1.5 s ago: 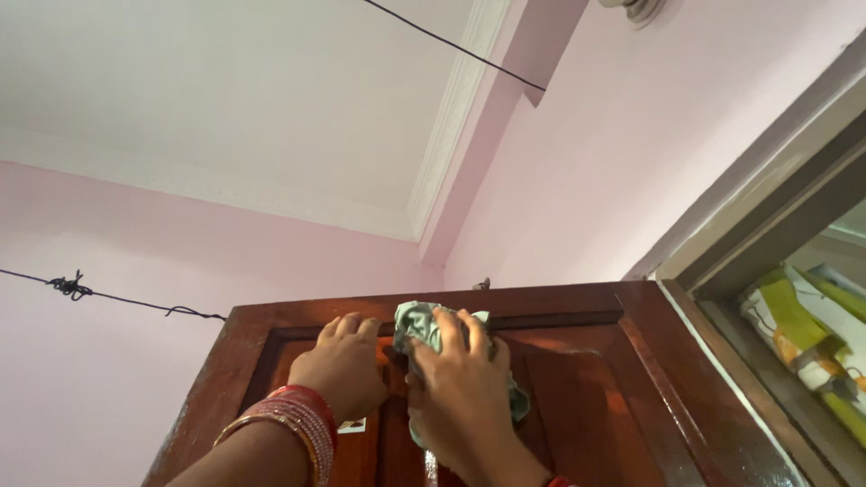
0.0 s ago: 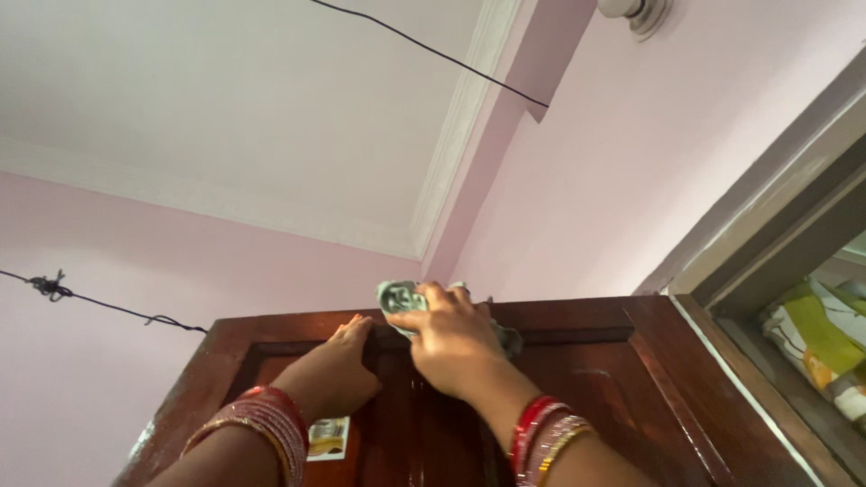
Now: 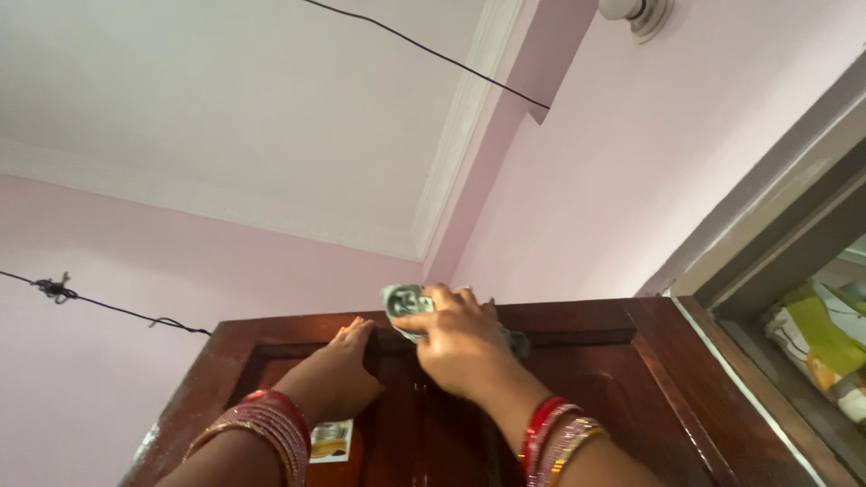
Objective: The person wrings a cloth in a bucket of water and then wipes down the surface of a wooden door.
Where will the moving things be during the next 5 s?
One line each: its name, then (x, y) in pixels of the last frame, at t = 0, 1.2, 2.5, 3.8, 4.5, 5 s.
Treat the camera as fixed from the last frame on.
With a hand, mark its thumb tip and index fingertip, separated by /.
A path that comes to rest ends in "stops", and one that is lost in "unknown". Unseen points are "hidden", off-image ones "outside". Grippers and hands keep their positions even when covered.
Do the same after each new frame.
pale green cloth: (438, 318) (466, 395) (477, 364) (527, 379) (598, 381) (551, 377)
left hand: (374, 381)/(366, 319) (369, 386)/(365, 366) (411, 383)/(396, 320) (470, 372)/(440, 328) (476, 387)/(444, 327) (486, 386)/(466, 327)
right hand: (422, 337)/(396, 320) (402, 419)/(406, 405) (449, 348)/(439, 318) (496, 351)/(484, 339) (563, 357)/(548, 331) (521, 368)/(499, 352)

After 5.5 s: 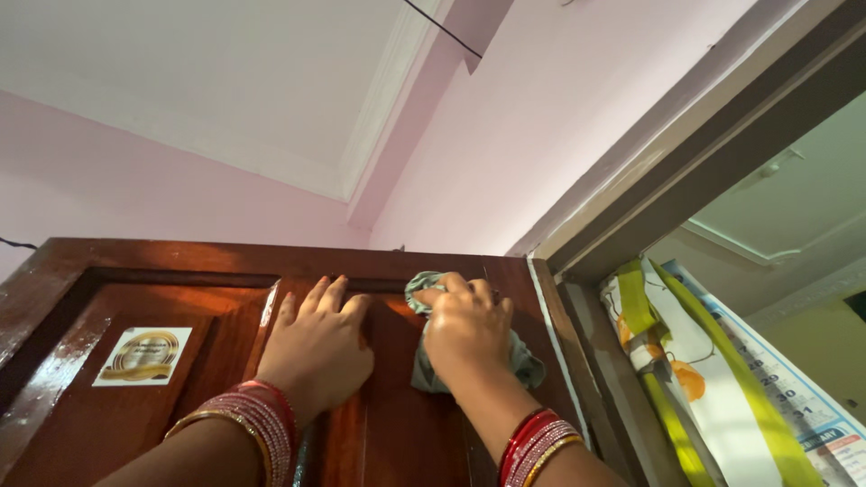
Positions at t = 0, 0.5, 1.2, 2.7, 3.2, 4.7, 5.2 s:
pale green cloth: (463, 335) (491, 389) (505, 345) (460, 272) (453, 275) (516, 281) (579, 308)
left hand: (354, 345)/(358, 292) (432, 351)/(412, 307) (444, 362)/(444, 314) (429, 298)/(431, 253) (395, 349)/(380, 275) (506, 320)/(486, 267) (544, 351)/(520, 295)
right hand: (439, 319)/(414, 298) (472, 361)/(477, 333) (474, 320)/(475, 300) (464, 305)/(436, 240) (448, 274)/(457, 249) (514, 292)/(497, 255) (571, 317)/(557, 287)

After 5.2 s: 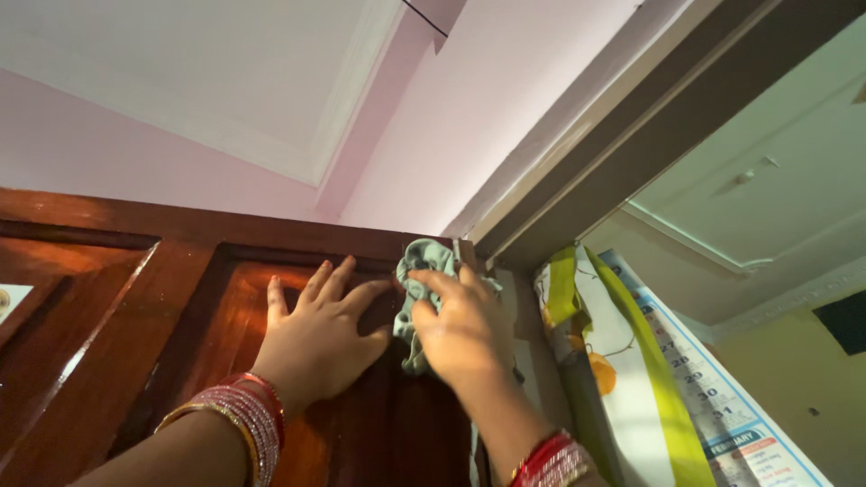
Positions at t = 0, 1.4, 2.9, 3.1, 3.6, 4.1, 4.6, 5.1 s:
pale green cloth: (433, 295) (442, 334) (444, 340) (447, 340) (449, 267) (478, 308) (454, 292) (452, 313)
left hand: (388, 337)/(380, 279) (382, 372)/(383, 307) (395, 368)/(370, 303) (400, 334)/(371, 298) (415, 403)/(393, 316) (426, 418)/(402, 311) (417, 420)/(398, 302) (404, 416)/(381, 309)
right hand: (421, 303)/(416, 272) (422, 347)/(430, 300) (400, 366)/(421, 314) (393, 374)/(420, 308) (424, 273)/(433, 241) (452, 315)/(494, 267) (436, 299)/(463, 259) (417, 316)/(436, 271)

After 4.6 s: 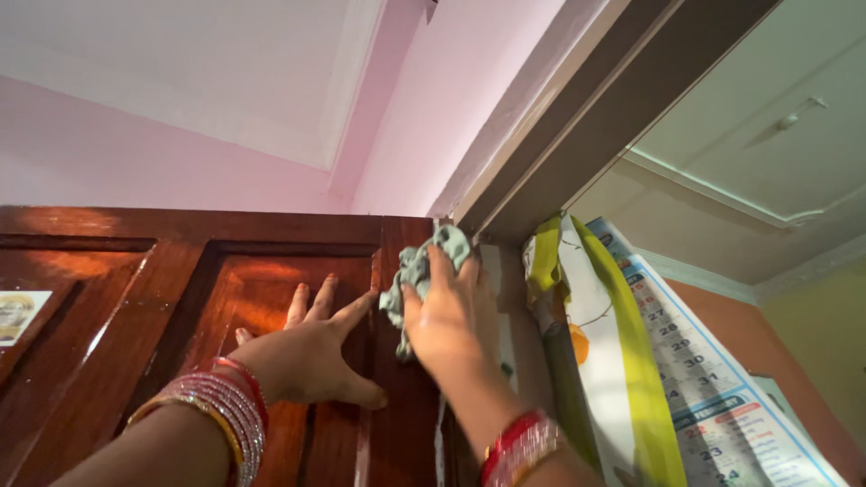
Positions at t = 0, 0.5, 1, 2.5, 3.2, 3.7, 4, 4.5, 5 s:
pale green cloth: (428, 279) (418, 303) (390, 405) (371, 345) (315, 300) (226, 340) (187, 410) (207, 407) (203, 404)
left hand: (381, 411)/(370, 292) (370, 407)/(353, 300) (311, 434)/(316, 314) (251, 455)/(282, 327) (194, 393)/(187, 302) (132, 350)/(123, 302) (128, 364)/(128, 315) (129, 387)/(141, 332) (111, 377)/(113, 321)
right hand: (408, 288)/(437, 244) (381, 308)/(399, 262) (354, 442)/(368, 353) (322, 345)/(353, 297) (271, 285)/(284, 258) (153, 342)/(174, 302) (92, 423)/(132, 367) (125, 460)/(155, 399) (123, 433)/(157, 391)

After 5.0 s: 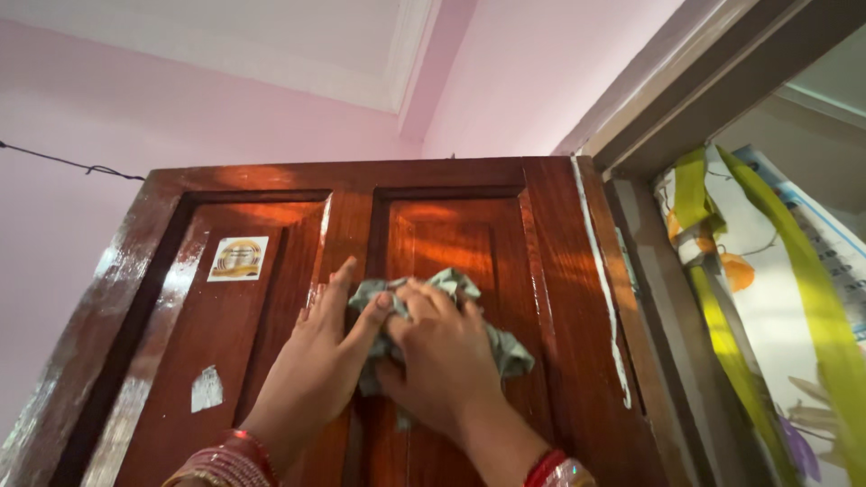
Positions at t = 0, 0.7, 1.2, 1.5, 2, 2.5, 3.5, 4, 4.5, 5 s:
pale green cloth: (433, 333) (472, 285) (406, 333) (373, 291) (355, 281) (339, 403) (371, 382) outside (466, 348) (487, 466)
left hand: (382, 306)/(350, 263) (406, 326)/(377, 279) (355, 326)/(328, 281) (293, 303)/(294, 276) (286, 310)/(282, 280) (281, 329)/(258, 298) (311, 367)/(294, 331) (327, 368)/(297, 341) (385, 433)/(323, 335) (399, 446)/(389, 342)
right hand: (380, 353)/(392, 322) (424, 294)/(429, 253) (356, 339)/(363, 305) (319, 294)/(323, 253) (304, 287)/(306, 249) (268, 442)/(274, 396) (325, 381)/(325, 316) outside (442, 361)/(426, 307) outside/(442, 421)

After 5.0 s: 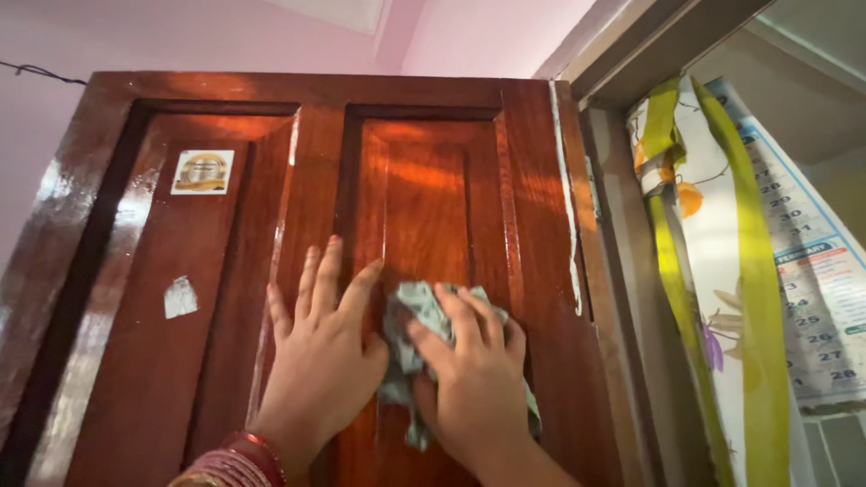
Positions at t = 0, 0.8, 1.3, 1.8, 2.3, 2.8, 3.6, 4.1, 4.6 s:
pale green cloth: (447, 352) (491, 342) (566, 291) (565, 212) (590, 294) (605, 253) (605, 171) (625, 261) (614, 199)
left hand: (373, 338)/(364, 252) (436, 357)/(442, 272) (514, 316)/(513, 257) (531, 325)/(512, 250) (539, 293)/(512, 256) (570, 252)/(541, 220) (597, 248)/(578, 169) (608, 238)/(593, 178) (594, 243)/(597, 190)
right hand: (422, 369)/(410, 317) (466, 349)/(452, 313) (534, 307)/(544, 260) (536, 211)/(547, 178) (553, 308)/(564, 265) (578, 271)/(594, 225) (619, 165)/(618, 129) (626, 256)/(646, 228) (624, 180)/(637, 159)

